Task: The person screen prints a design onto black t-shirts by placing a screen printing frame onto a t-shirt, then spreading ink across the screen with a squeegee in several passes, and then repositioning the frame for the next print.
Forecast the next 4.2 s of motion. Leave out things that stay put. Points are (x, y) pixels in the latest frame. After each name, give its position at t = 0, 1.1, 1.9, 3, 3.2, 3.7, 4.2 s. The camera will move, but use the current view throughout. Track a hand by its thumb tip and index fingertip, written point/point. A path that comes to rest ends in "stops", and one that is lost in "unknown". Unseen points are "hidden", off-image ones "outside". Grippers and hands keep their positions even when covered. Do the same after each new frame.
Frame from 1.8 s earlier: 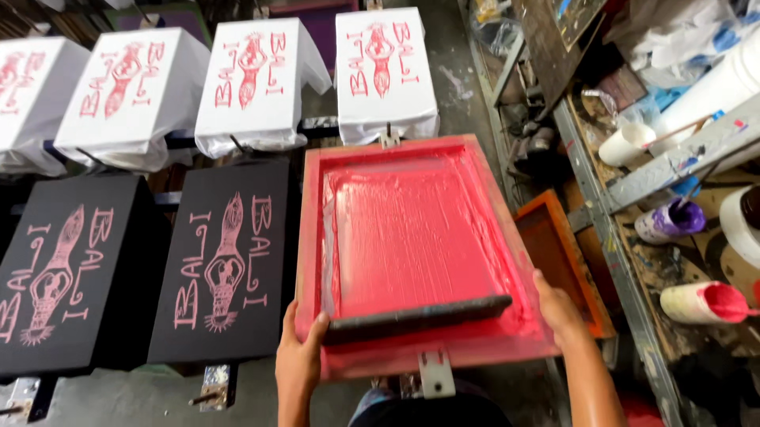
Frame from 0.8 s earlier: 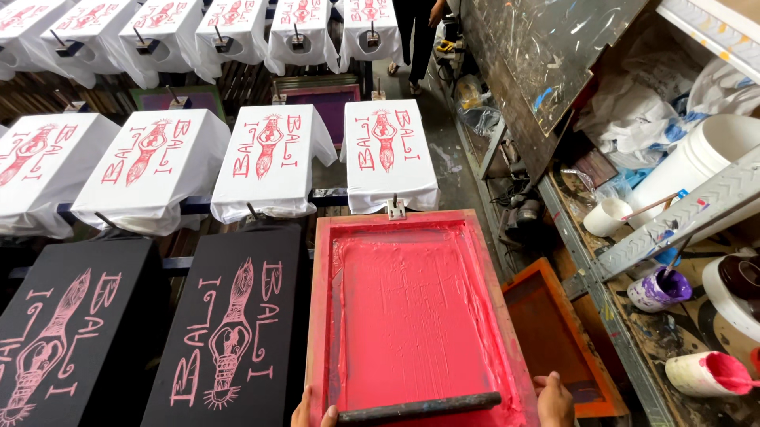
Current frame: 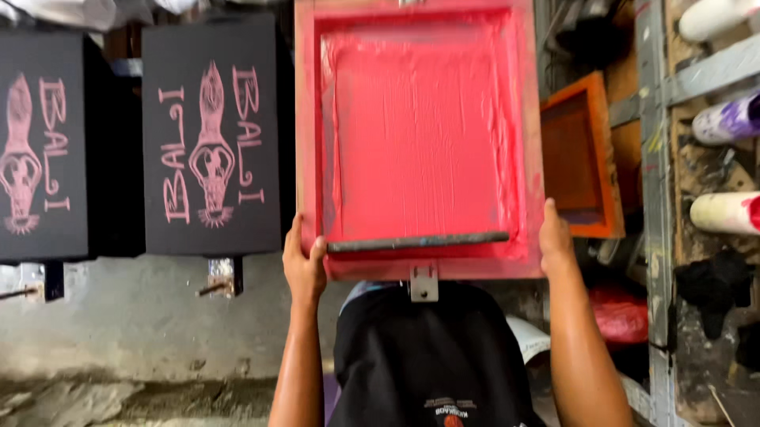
dark gray squeegee: (416, 242) (436, 241) (443, 102) (454, 241) (446, 293) (444, 254) (476, 246)
left hand: (324, 242)/(298, 219) (346, 246)/(313, 219) (347, 124)/(354, 107) (366, 256)/(367, 243) (364, 309)/(367, 299) (427, 300)/(410, 330) (456, 315)/(447, 341)
right hand: (551, 206)/(540, 224) (572, 205)/(562, 220) (490, 121)/(548, 73) (502, 243)/(541, 226) (501, 296)/(537, 292) (463, 260)/(471, 240) (473, 259)/(466, 243)

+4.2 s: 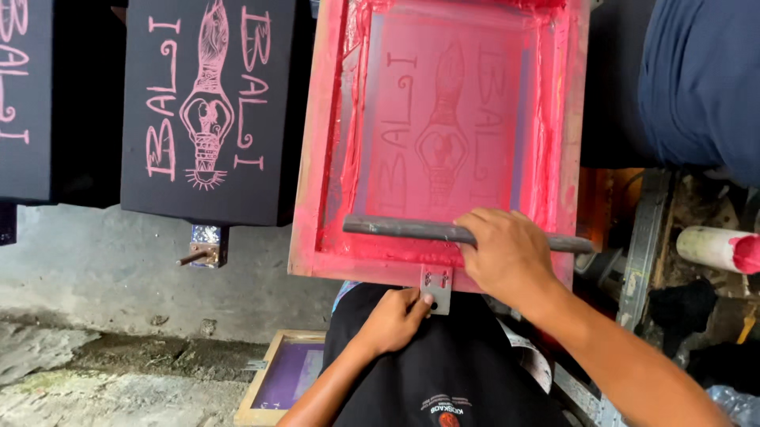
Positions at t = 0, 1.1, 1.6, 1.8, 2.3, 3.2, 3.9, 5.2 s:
wooden screen printing frame with pink ink: (442, 125) (462, 137) (468, 129) (466, 131) (303, 110) (311, 93) (292, 101) (254, 106)
dark gray squeegee: (465, 235) (474, 217) (462, 214) (471, 215) (324, 199) (331, 205) (307, 226) (360, 93)
left hand: (432, 297)/(420, 320) (375, 236)/(379, 245) (379, 195)/(351, 166) (374, 197)/(341, 165) (208, 181)/(201, 161) (229, 187)/(215, 162) (213, 205)/(204, 180) (260, 100)/(259, 70)
right hand: (461, 247)/(456, 230) (475, 218)/(464, 209) (584, 187)/(577, 207) (597, 187)/(583, 219) (469, 175)/(452, 206) (471, 189)/(461, 198) (453, 210)/(444, 215) (412, 122)/(458, 96)

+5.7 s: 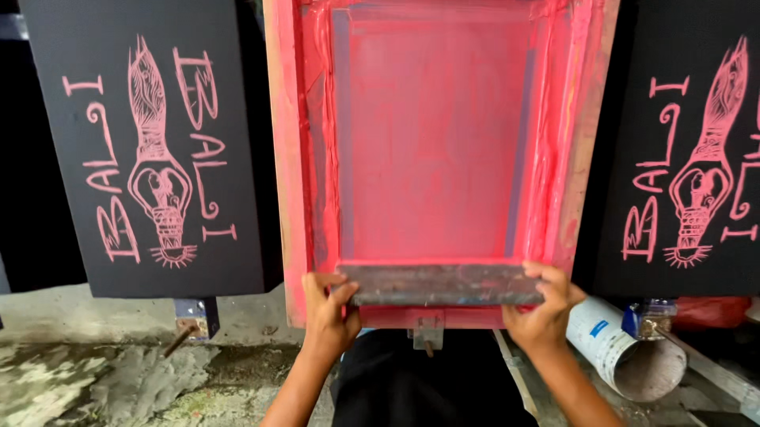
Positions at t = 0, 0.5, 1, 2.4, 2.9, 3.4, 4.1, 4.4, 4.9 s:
wooden screen printing frame with pink ink: (433, 142) (433, 119) (439, 126) (357, 91) (390, 79) (233, 70) (239, 52) (228, 54) (239, 53)
dark gray squeegee: (442, 285) (438, 243) (480, 244) (364, 194) (383, 192) (203, 173) (225, 173) (214, 176) (206, 122)
left hand: (350, 296)/(357, 287) (422, 284)/(400, 311) (450, 292)/(440, 315) (277, 185)/(249, 164) (283, 189)/(245, 155) (72, 173)/(70, 145) (127, 175)/(106, 140) (119, 174)/(106, 143) (124, 131)/(111, 107)
right hand: (496, 282)/(536, 280) (467, 255)/(470, 234) (482, 258)/(466, 230) (409, 181)/(409, 161) (546, 143)/(526, 184) (396, 146)/(394, 174) (379, 146)/(377, 156) (363, 150)/(364, 164) (270, 130)/(283, 100)

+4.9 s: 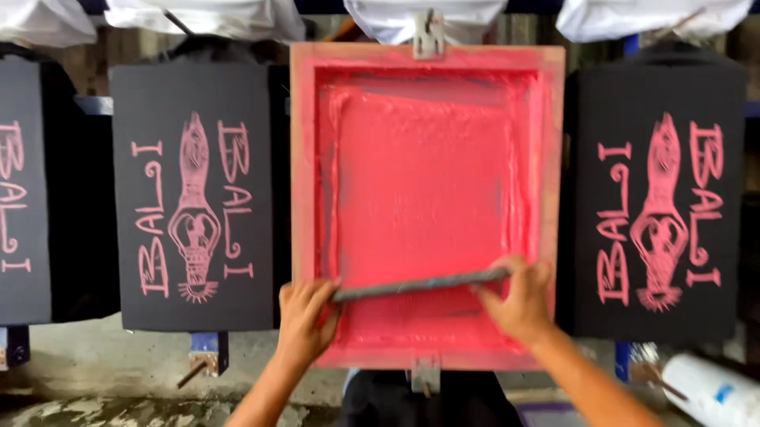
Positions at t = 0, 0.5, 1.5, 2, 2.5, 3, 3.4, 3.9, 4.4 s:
wooden screen printing frame with pink ink: (425, 208) (425, 208) (425, 208) (428, 206) (430, 223) (432, 213) (428, 216) (625, 228) (579, 255)
dark gray squeegee: (418, 285) (442, 253) (437, 336) (438, 333) (462, 367) (438, 154) (444, 287) (659, 371) (648, 424)
left hand: (336, 295)/(333, 275) (355, 264)/(358, 249) (356, 351)/(365, 340) (421, 377)/(421, 397) (434, 408)/outside (433, 399)/(426, 422) (378, 367)/(359, 398) (548, 347)/(488, 298) (519, 426)/(456, 375)
right hand: (471, 286)/(495, 261) (501, 240)/(542, 215) (495, 334)/(521, 341) (443, 348)/(429, 318) (465, 379)/(452, 355) (444, 166)/(438, 159) (449, 291)/(432, 272) unknown

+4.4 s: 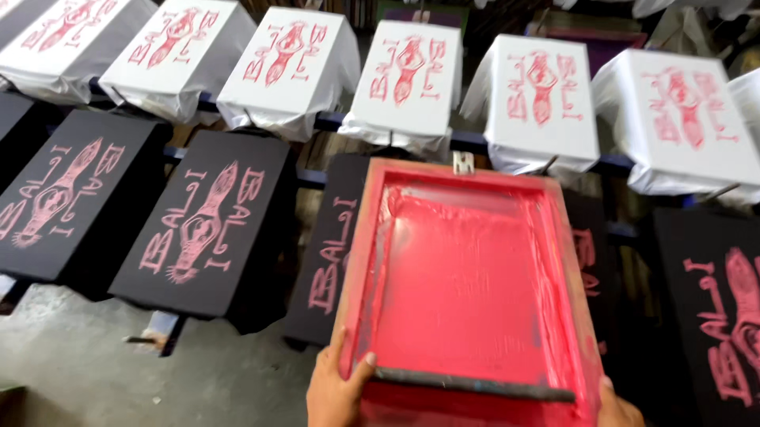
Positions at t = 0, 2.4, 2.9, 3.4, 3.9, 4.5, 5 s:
wooden screen printing frame with pink ink: (473, 297) (330, 235) (332, 232) (332, 230) (336, 229) (344, 224) (338, 219)
dark gray squeegee: (473, 385) (288, 292) (287, 292) (286, 293) (281, 289) (301, 291) (297, 294)
right hand: (611, 378)/(593, 402) (304, 305)/(306, 292) (300, 305)/(303, 292) (301, 307)/(302, 292) (301, 301)/(309, 282) (419, 323)/(403, 347) (363, 309)/(380, 295)

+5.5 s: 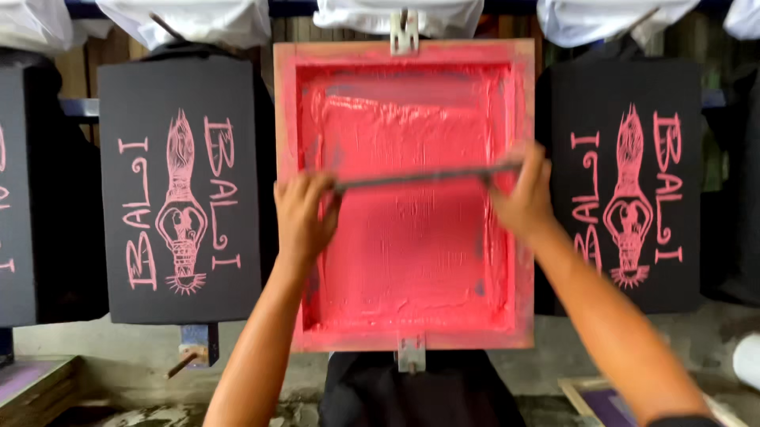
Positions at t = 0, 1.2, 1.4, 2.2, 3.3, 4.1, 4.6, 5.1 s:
dark gray squeegee: (422, 178) (501, 226) (464, 147) (388, 112) (425, 100) (418, 149) (417, 308) (416, 318)
left hand: (340, 200)/(340, 185) (493, 151)/(517, 151) (435, 87)/(460, 78) (311, 156)/(318, 137) (343, 136)/(347, 102) (341, 163)/(341, 146) (346, 325)/(349, 317) (345, 336)/(351, 325)
right hand: (478, 185)/(506, 168) (489, 300)/(520, 302) (474, 234)/(499, 227) (441, 107)/(454, 76) (474, 118)/(505, 79) (464, 150)/(494, 131) (476, 307)/(498, 308) (480, 318)/(499, 320)

